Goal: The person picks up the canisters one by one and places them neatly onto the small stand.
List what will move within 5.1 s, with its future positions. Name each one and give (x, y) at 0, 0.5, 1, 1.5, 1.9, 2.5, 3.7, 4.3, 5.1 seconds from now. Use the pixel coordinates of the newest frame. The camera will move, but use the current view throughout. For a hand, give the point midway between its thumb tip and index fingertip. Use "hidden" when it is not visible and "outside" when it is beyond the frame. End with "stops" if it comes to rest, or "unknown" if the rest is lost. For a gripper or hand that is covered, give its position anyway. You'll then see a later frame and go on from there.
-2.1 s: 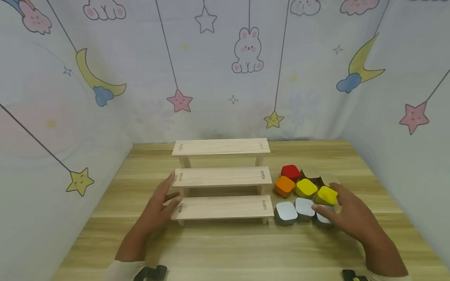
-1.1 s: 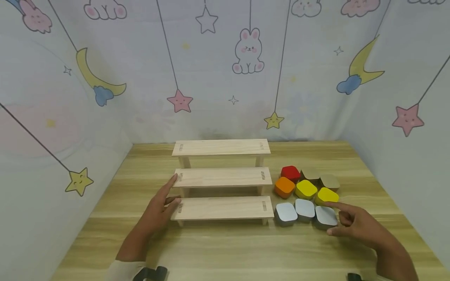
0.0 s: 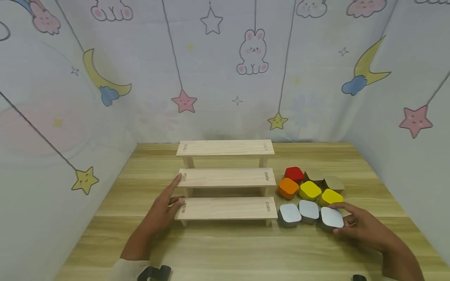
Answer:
grey rounded square canister: (331, 219) (335, 214) (327, 200) (300, 180) (271, 167) (240, 149) (197, 139) (194, 142) (193, 142)
right hand: (325, 218) (329, 214) (322, 197) (296, 178) (267, 166) (237, 148) (195, 138) (191, 141) (190, 141)

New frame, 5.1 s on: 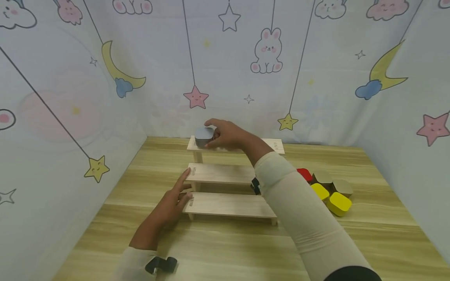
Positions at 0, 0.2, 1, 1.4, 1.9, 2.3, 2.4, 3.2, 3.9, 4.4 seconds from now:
right hand: (202, 136) (204, 135) (232, 139) (248, 153) (272, 171) (294, 184) (298, 188) (306, 205) (307, 210) (308, 212)

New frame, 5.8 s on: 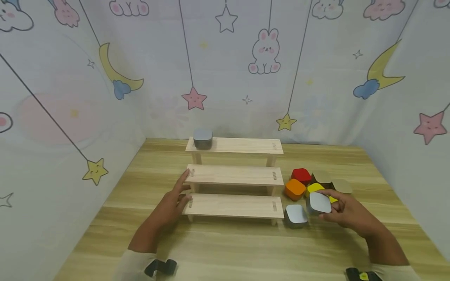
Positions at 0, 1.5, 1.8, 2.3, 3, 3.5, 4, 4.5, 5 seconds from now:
grey rounded square canister: (319, 205) (300, 155) (287, 153) (265, 137) (246, 129) (238, 136) (237, 138) stops
right hand: (313, 203) (293, 156) (281, 152) (259, 137) (241, 130) (233, 138) (232, 140) stops

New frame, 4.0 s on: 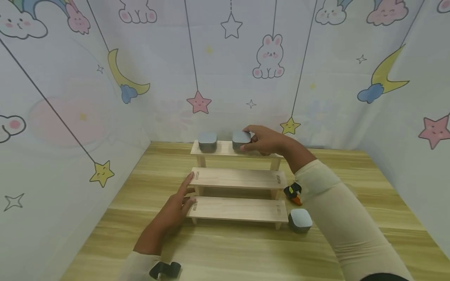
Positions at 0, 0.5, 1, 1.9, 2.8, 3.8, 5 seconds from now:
right hand: (236, 143) (236, 144) (235, 144) (242, 140) (269, 153) (297, 197) (298, 214)

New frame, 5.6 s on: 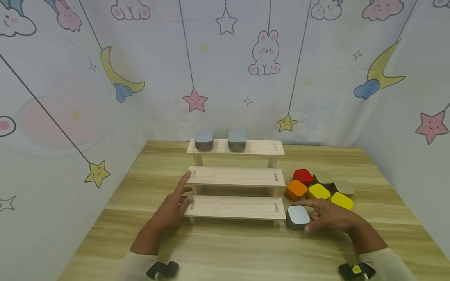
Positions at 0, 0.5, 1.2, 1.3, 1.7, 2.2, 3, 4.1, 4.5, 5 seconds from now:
grey rounded square canister: (297, 217) (298, 216) (305, 208) (306, 206) (310, 197) (314, 179) (301, 155) (271, 139) stops
right hand: (293, 214) (295, 215) (302, 206) (303, 203) (308, 194) (309, 177) (296, 155) (266, 140) (264, 137) (263, 140)

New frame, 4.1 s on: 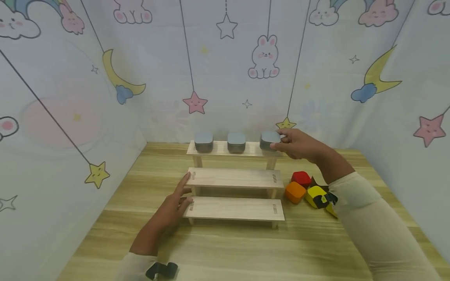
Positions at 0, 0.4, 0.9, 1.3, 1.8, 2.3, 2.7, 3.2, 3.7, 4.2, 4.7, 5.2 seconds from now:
right hand: (266, 142) (263, 139) (262, 142) (263, 142) (263, 142) (269, 146) (282, 152) (301, 163) (312, 177) (322, 186) (329, 194) (332, 202)

